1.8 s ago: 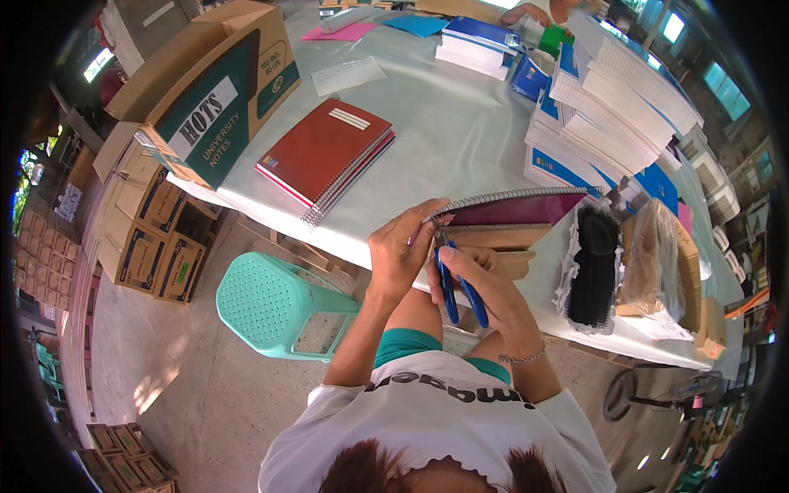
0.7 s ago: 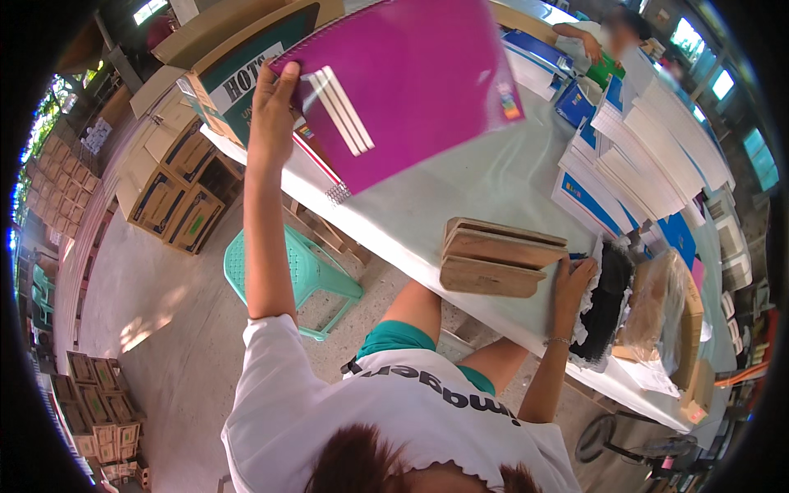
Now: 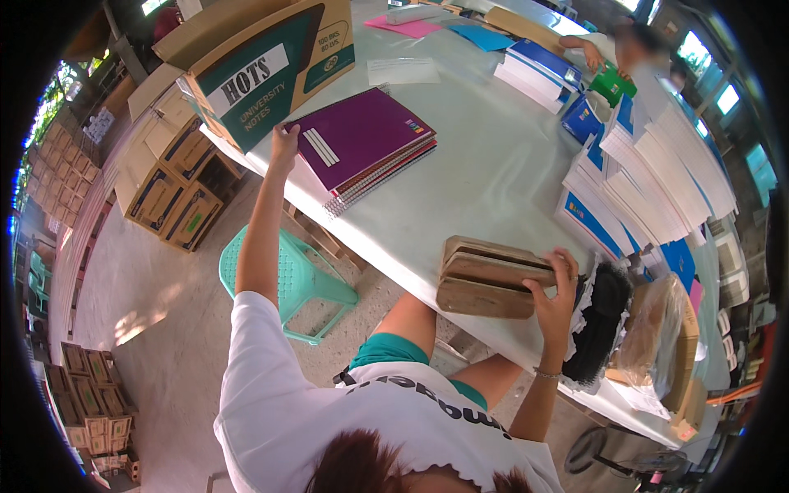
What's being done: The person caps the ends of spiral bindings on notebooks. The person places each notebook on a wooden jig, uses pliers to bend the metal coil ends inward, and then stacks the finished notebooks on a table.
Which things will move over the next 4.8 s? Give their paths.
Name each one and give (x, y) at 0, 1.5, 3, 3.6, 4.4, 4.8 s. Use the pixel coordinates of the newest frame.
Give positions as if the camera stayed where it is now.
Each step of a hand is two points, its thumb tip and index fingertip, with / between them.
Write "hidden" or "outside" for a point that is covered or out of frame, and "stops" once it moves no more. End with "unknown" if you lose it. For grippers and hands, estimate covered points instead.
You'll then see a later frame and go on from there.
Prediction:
purple spiral notebook: (357, 136) (361, 140) (374, 168) stops
slotted wooden jig: (496, 279) (536, 222) stops
stack of spiral notebooks with red top cover: (372, 170) (378, 174) (394, 212) stops
left hand: (297, 124)/(292, 123) (327, 160)/(324, 160) (365, 239)/(325, 208) (433, 239)/(442, 206) (417, 200)/(443, 179) (437, 272)/(447, 259)
right hand: (527, 282)/(555, 250) (422, 111)/(429, 135) (464, 169)/(458, 161) (561, 282)/(575, 269) (552, 288)/(574, 279) (556, 296)/(575, 282)

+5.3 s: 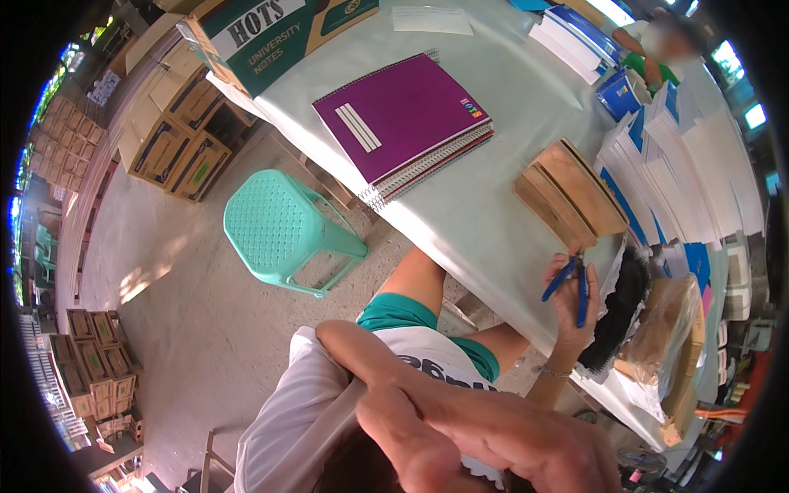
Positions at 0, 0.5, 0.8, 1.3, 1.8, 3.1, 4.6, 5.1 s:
blue-handled pliers: (572, 277) (501, 270) (493, 264) (456, 219) (412, 208) (402, 202) (410, 206) (411, 204)
left hand: (356, 445)/outside (343, 477)/outside (318, 457)/outside (354, 205)/(341, 193) (379, 197)/(373, 187) (376, 196)/(376, 188) (387, 205)/(381, 199) (384, 203)/(379, 201)
right hand: (596, 267)/(577, 243) (522, 250)/(486, 241) (518, 243)/(478, 244) (441, 234)/(465, 205) (404, 223)/(426, 186) (406, 205)/(418, 187) (413, 213)/(427, 194) (414, 211)/(424, 190)

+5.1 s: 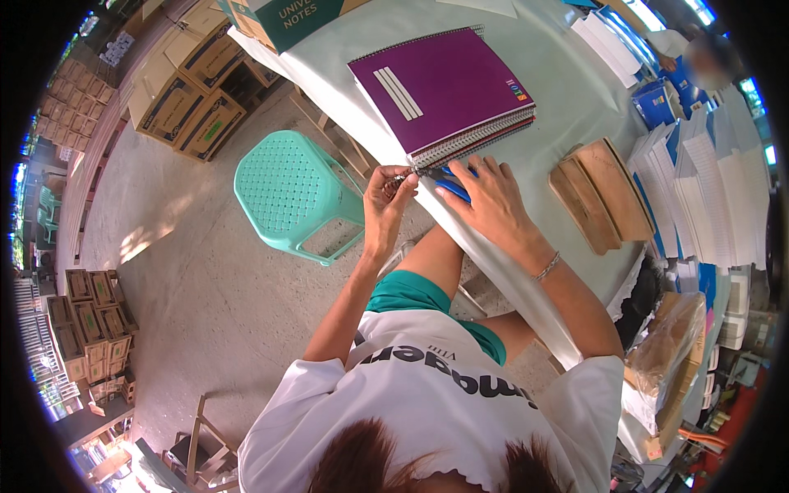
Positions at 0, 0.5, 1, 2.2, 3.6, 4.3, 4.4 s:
blue-handled pliers: (449, 182) (446, 183) (449, 179) (446, 186) (444, 189) (514, 195) (518, 197)
bunch of metal coil offcuts: (397, 180) (395, 181) (394, 184) (391, 186) (395, 188) (426, 226) (455, 219)
left hand: (414, 178)/(407, 174) (414, 179)/(407, 176) (414, 178)/(408, 174) (415, 183)/(408, 174) (415, 184)/(410, 176) (423, 205)/(431, 206) (471, 221)/(477, 221)
right hand: (444, 189)/(457, 168) (443, 189)/(458, 173) (445, 185)/(460, 168) (442, 196)/(455, 173) (438, 197)/(453, 180) (504, 209)/(522, 185) (519, 225)/(510, 200)

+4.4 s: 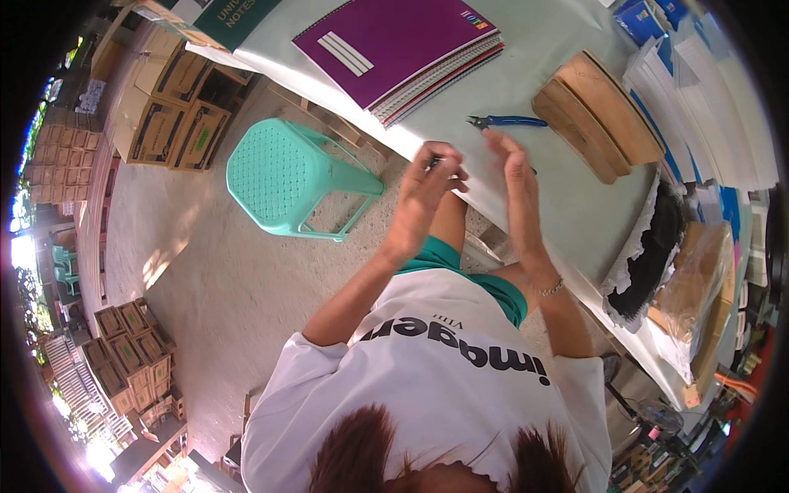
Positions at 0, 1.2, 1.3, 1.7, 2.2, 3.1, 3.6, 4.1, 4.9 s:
blue-handled pliers: (503, 124) (503, 124) (503, 124) (507, 132) (447, 135) (404, 148) (414, 141) (417, 143) (410, 142)
left hand: (452, 162)/(459, 161) (423, 123)/(419, 105) (350, 115)/(343, 98) (348, 99)/(344, 94) (365, 91)/(357, 94) stops
right hand: (506, 157)/(493, 133) (725, 288)/(734, 283) (714, 254)/(720, 242) (504, 152)/(533, 114) (440, 154)/(464, 119) (408, 135)/(407, 151) (413, 157)/(431, 127) (413, 160)/(429, 150) (413, 159)/(428, 133)

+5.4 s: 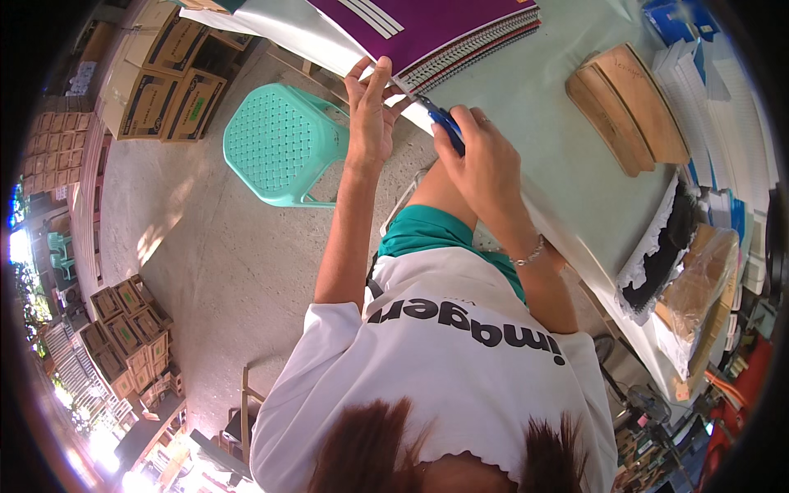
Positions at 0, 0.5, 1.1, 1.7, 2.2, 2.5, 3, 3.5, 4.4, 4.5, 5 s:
purple spiral notebook: (422, 17) (422, 17) (422, 17) (422, 17) (417, 5) (411, 29) (441, 24) (430, 26) (439, 21) (434, 21) (433, 1)
blue-handled pliers: (444, 122) (444, 127) (447, 130) (613, 134) (613, 134) (613, 134) (613, 134) (613, 134) (602, 139) (599, 136) (603, 148)
stack of spiral notebooks with red top cover: (465, 51) (465, 51) (465, 51) (465, 51) (437, 62) (365, 88) (418, 103) (402, 100) (436, 50) (432, 50) (443, 37)
left hand: (383, 60)/(371, 60) (384, 61)/(371, 61) (380, 61)/(372, 62) (377, 64)/(371, 65) (336, 65)/(340, 59) (290, 19)/(306, 19) outside outside (450, 93)/(492, 77) (440, 83)/(485, 69) (452, 84)/(489, 63)
right hand: (438, 125)/(460, 103) (439, 138)/(460, 109) (436, 118)/(448, 137) (542, 50)/(554, 36) (516, 5)/(511, 21) (438, 140)/(458, 108) (439, 123)/(424, 104) (493, 67)/(484, 62) (554, 150)/(602, 133) (550, 144)/(593, 128) (571, 148)/(595, 131)

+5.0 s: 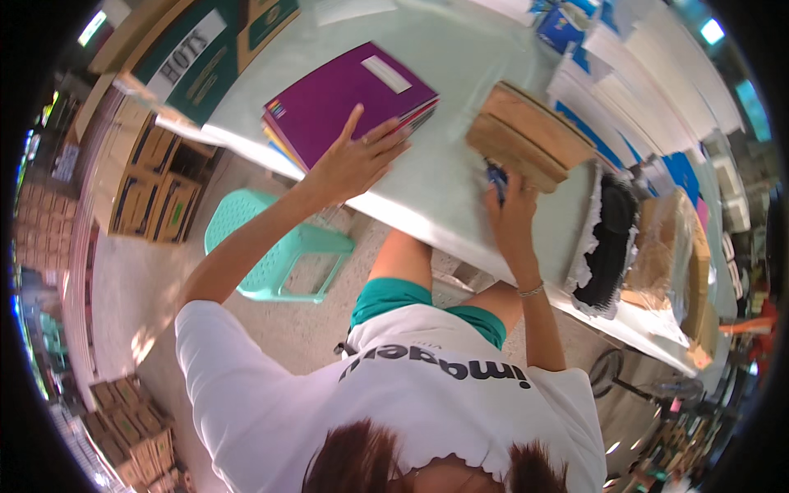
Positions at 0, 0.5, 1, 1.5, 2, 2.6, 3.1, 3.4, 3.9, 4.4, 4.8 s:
blue-handled pliers: (497, 179) (374, 194) (338, 197) (324, 197) (324, 197) (329, 194) (343, 203) stops
stack of spiral notebooks with red top cover: (357, 133) (358, 160) stops
left hand: (374, 170)/(399, 143) (289, 198)/(294, 183) (314, 193)/(313, 182) (311, 189)/(315, 178) (315, 191)/(320, 181) (314, 192)/(319, 184) (318, 198)/(315, 193) (328, 197)/(323, 194) (321, 198)/(320, 194) (331, 205)/(326, 197) (332, 204)/(328, 199)
right hand: (486, 191)/(504, 167) (387, 207)/(400, 171) (359, 201)/(367, 169) (347, 194)/(352, 164) (345, 196)/(360, 172) (350, 196)/(363, 176) (361, 205)/(371, 176) (356, 207)/(367, 179) (360, 206)/(374, 189) (362, 211)/(370, 182) (359, 209)/(369, 186)

